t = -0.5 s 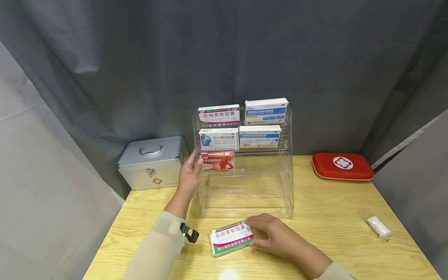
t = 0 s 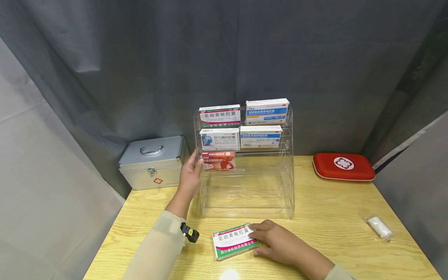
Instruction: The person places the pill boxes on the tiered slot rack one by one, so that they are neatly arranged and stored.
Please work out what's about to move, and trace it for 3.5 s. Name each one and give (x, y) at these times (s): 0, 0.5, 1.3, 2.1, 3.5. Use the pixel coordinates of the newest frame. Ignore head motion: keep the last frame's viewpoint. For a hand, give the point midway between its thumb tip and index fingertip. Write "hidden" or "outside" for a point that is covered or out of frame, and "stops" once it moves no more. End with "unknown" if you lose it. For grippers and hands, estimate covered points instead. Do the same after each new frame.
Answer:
green, white and pink pill box: (236, 241) (241, 245) (244, 242) (247, 236) (259, 158)
right hand: (256, 241) (259, 234) (262, 235) (267, 228) (280, 152)

